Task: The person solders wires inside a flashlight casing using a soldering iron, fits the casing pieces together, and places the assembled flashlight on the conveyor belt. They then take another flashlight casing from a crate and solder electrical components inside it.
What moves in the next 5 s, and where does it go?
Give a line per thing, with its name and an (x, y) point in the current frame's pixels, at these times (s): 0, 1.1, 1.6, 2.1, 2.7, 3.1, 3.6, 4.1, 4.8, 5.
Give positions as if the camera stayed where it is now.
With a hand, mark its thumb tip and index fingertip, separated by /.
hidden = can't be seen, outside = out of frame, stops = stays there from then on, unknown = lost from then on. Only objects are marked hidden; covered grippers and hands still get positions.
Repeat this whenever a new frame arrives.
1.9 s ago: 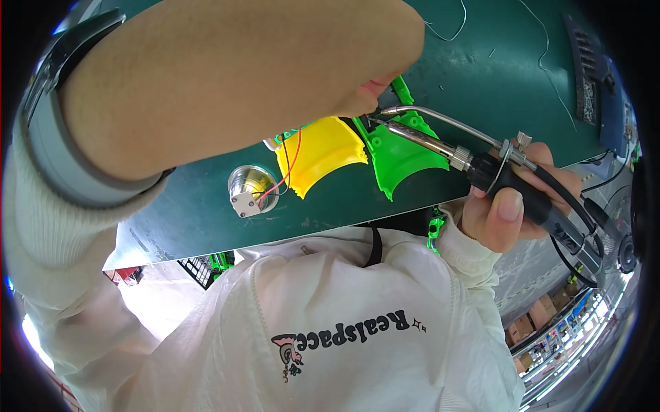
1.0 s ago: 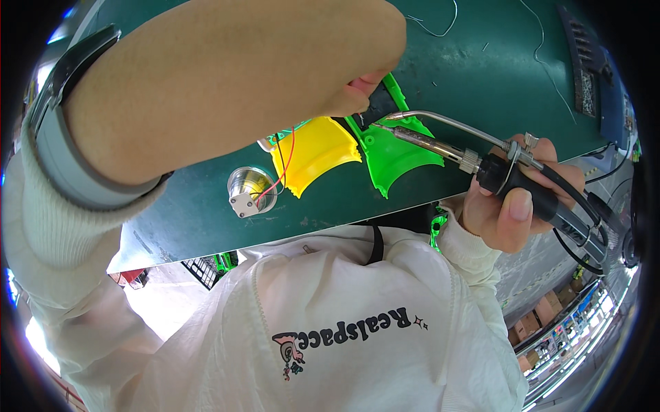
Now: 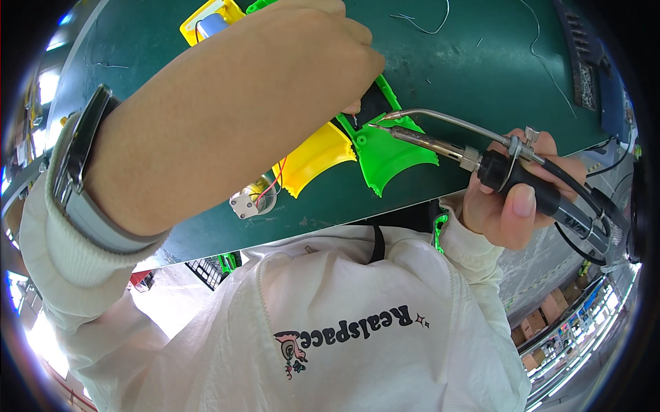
soldering iron with solder feed tube: (503, 173) (492, 169) (529, 158) (519, 152) (524, 158) (471, 189) (453, 188) (448, 190) (445, 193) (449, 197)
left hand: (343, 102)/(325, 88) (330, 110)/(319, 96) (318, 116)/(305, 99) (308, 118)/(299, 101) (316, 113)/(306, 97) (313, 128)/(293, 120) (302, 117)/(271, 123) (296, 127)/(272, 130) stops
right hand: (517, 192)/(536, 155) (503, 180)/(523, 147) (541, 176)/(553, 151) (531, 166)/(540, 142) (544, 176)/(551, 152) (484, 213)/(508, 168) (466, 212)/(502, 166) (448, 218)/(484, 162) (447, 217)/(464, 176) (454, 224)/(466, 186)

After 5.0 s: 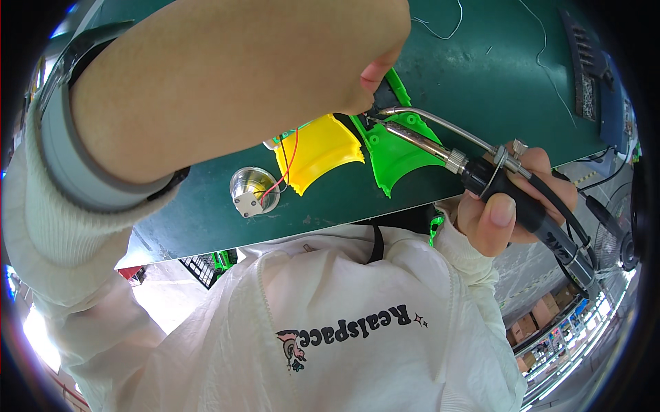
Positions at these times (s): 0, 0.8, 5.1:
right hand: (499, 200)/(496, 174) (497, 200)/(505, 170) (498, 239)/(529, 189)

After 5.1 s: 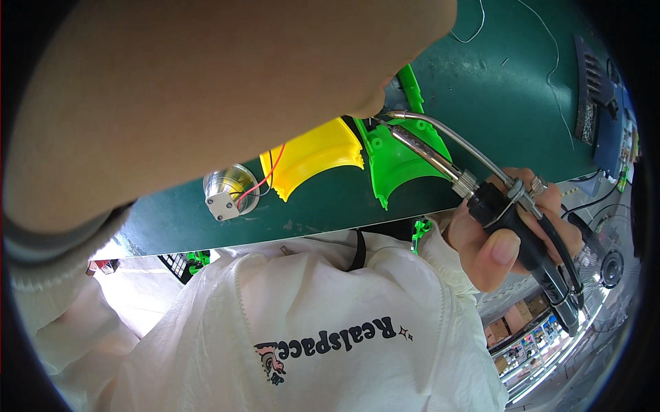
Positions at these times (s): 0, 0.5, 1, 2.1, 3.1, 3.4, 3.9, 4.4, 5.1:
soldering iron with solder feed tube: (493, 209) (492, 214) (489, 211) (487, 204) (487, 204) (490, 206) (495, 214) (543, 209) (560, 159)
right hand: (500, 264)/(532, 211) (499, 253)/(534, 215) (503, 252)/(528, 207) (504, 246)/(526, 201) (505, 242)/(528, 200) (507, 245)/(530, 200) (507, 254)/(531, 206) (568, 238)/(565, 208) (576, 169)/(575, 164)

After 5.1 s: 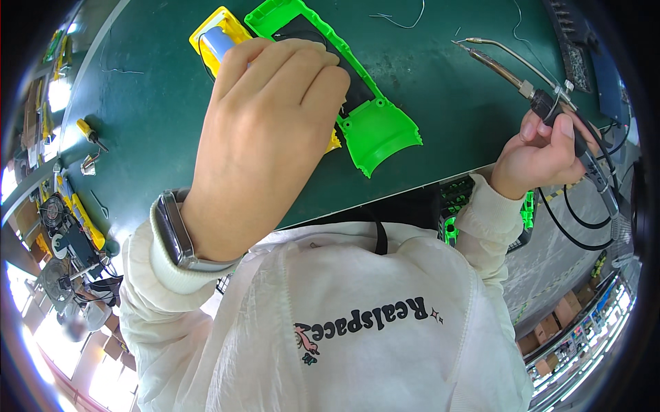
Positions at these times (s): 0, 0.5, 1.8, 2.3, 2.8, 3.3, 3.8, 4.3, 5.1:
soldering iron with solder feed tube: (546, 107) (548, 108) (538, 91) (538, 89) (537, 88) (538, 89) (539, 88) (535, 85) (542, 82)
green flashlight casing half with solar panel: (353, 87) (355, 86) (280, 81) (212, 79) (231, 87) (217, 96) stops
yellow flashlight casing half with battery and circuit board: (227, 49) (227, 49) (276, 122) (234, 105) (242, 117) (232, 120) stops
silver LED reflector: hidden hidden (256, 183) (308, 154) (306, 159) (310, 155) stops
left hand: (324, 105)/(325, 90) (322, 111)/(325, 96) (244, 94)/(241, 53) (214, 133)/(176, 79) (226, 147)/(211, 75) unknown
right hand: (563, 110)/(564, 108) (563, 114)/(563, 112) (556, 94)/(555, 94) (552, 87)/(554, 90) (554, 89)/(552, 91) (554, 91)/(552, 89) (555, 92)/(553, 91) (550, 88)/(551, 88) (555, 85)/(561, 87)

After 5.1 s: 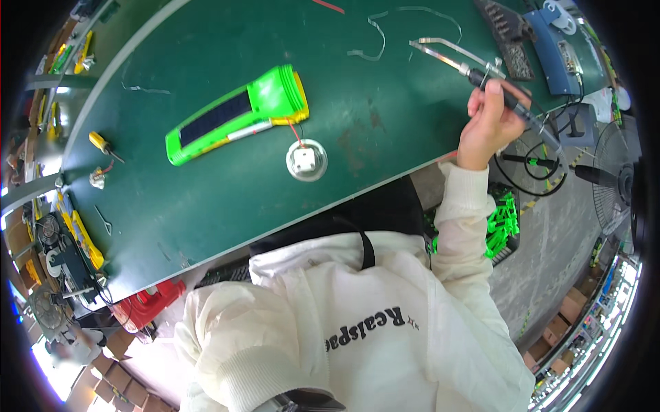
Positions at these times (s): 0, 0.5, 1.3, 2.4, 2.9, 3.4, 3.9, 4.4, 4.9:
soldering iron with solder feed tube: (481, 79) (472, 78) (471, 80) (478, 74) (475, 76) (472, 82) (474, 96) (473, 100) (471, 91)
green flashlight casing half with solar panel: (235, 114) (235, 114) (235, 114) (235, 114) (235, 114) (249, 115) outside outside hidden
yellow flashlight casing half with battery and circuit board: (247, 131) (247, 131) (247, 131) (247, 131) (247, 131) (260, 133) outside outside outside
silver LED reflector: (306, 160) (306, 160) (306, 160) (306, 160) (306, 160) (308, 163) outside outside outside
right hand: (489, 77)/(497, 78) (473, 73)/(486, 74) (477, 80)/(489, 78) (485, 71)/(492, 73) (485, 73)/(491, 74) (478, 81)/(487, 83) (484, 95)/(489, 96) (483, 100)/(489, 101) (477, 90)/(485, 92)

